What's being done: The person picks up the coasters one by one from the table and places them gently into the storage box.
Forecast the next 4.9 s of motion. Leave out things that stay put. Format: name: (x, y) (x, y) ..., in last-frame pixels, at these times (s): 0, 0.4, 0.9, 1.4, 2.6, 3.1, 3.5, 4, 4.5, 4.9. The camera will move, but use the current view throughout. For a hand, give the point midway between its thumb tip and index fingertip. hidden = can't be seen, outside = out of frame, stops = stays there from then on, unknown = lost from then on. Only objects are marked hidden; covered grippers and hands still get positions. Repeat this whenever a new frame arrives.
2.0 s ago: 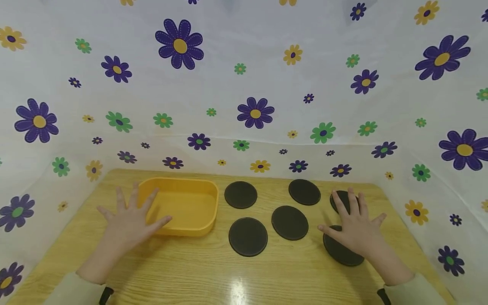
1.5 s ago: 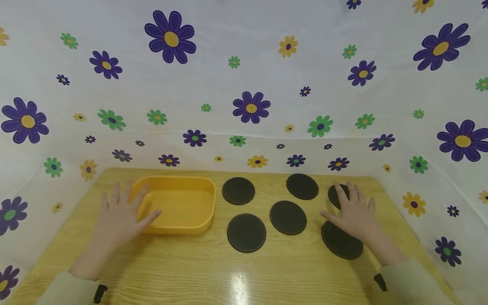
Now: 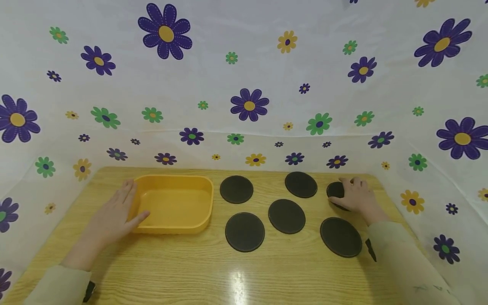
round black coaster: (342, 195) (341, 195) (341, 194) (332, 188) (278, 181) (248, 180) (224, 183) (197, 192) (185, 206) (185, 207)
right hand: (334, 187) (333, 188) (332, 188) (323, 183) (272, 179) (241, 180) (218, 182) (193, 191) (179, 204) (180, 204)

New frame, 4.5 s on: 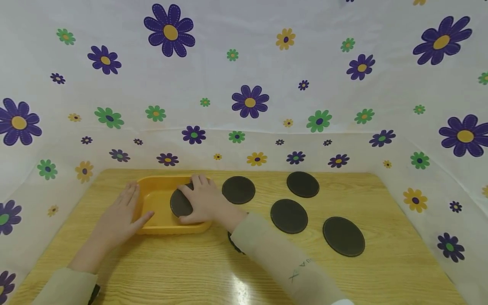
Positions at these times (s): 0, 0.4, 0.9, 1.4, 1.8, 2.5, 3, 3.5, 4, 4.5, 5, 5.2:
round black coaster: (303, 185) (303, 185) (303, 185) (303, 185) (303, 185) (303, 185) (303, 185) (301, 183) (301, 182) (300, 182) (293, 181) (284, 180)
right hand: (182, 201) (182, 201) (183, 197) (194, 187) (225, 175) (269, 174) (284, 178) (289, 178) (289, 179) (289, 180) (281, 179) (273, 178)

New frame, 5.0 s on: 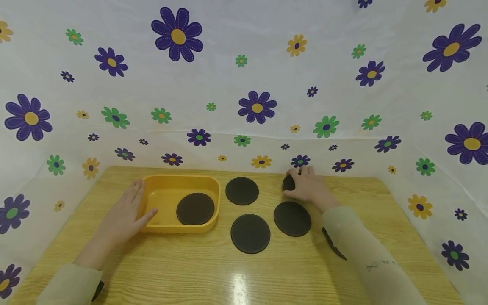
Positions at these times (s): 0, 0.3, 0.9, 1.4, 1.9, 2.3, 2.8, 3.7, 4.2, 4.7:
round black coaster: (297, 185) (288, 184) (266, 182) (242, 183) (219, 186) (201, 191) (190, 200) (193, 207) stops
right hand: (285, 182) (277, 181) (254, 181) (232, 185) (209, 188) (192, 193) (181, 200) (183, 205) (185, 201) (200, 188)

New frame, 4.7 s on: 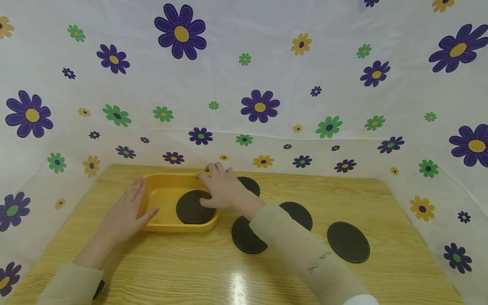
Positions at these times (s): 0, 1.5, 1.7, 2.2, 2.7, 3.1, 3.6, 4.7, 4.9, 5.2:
round black coaster: (243, 190) (242, 189) (242, 189) (242, 189) (243, 190) (242, 185) (235, 176) (199, 189) (194, 194) (194, 200)
right hand: (201, 188) (232, 188) (233, 188) (233, 189) (233, 189) (232, 183) (226, 175) (191, 190) (186, 195) (184, 199)

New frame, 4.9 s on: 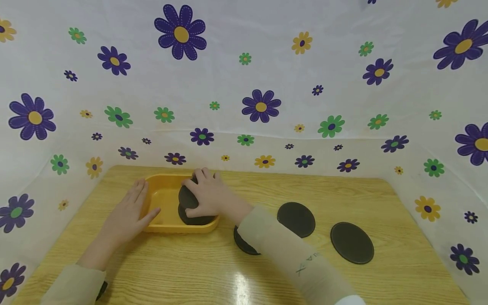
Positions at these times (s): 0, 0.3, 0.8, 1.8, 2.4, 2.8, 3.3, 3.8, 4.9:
round black coaster: (196, 195) (195, 201) (196, 205) stops
right hand: (188, 195) (186, 200) (187, 203) (190, 201) (205, 206) (220, 213) (232, 225) (237, 238) (242, 240)

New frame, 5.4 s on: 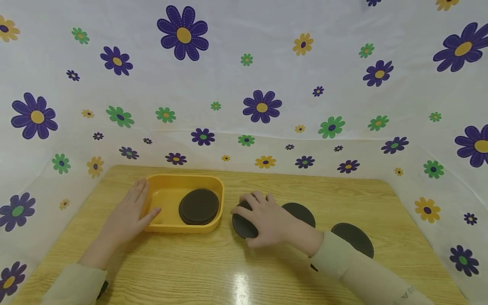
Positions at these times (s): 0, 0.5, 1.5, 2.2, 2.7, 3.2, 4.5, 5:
round black coaster: (252, 219) (232, 206) (197, 201) (197, 205) stops
right hand: (241, 223) (221, 210) (187, 202) (188, 205) (189, 207) (190, 205) (224, 208) (242, 212)

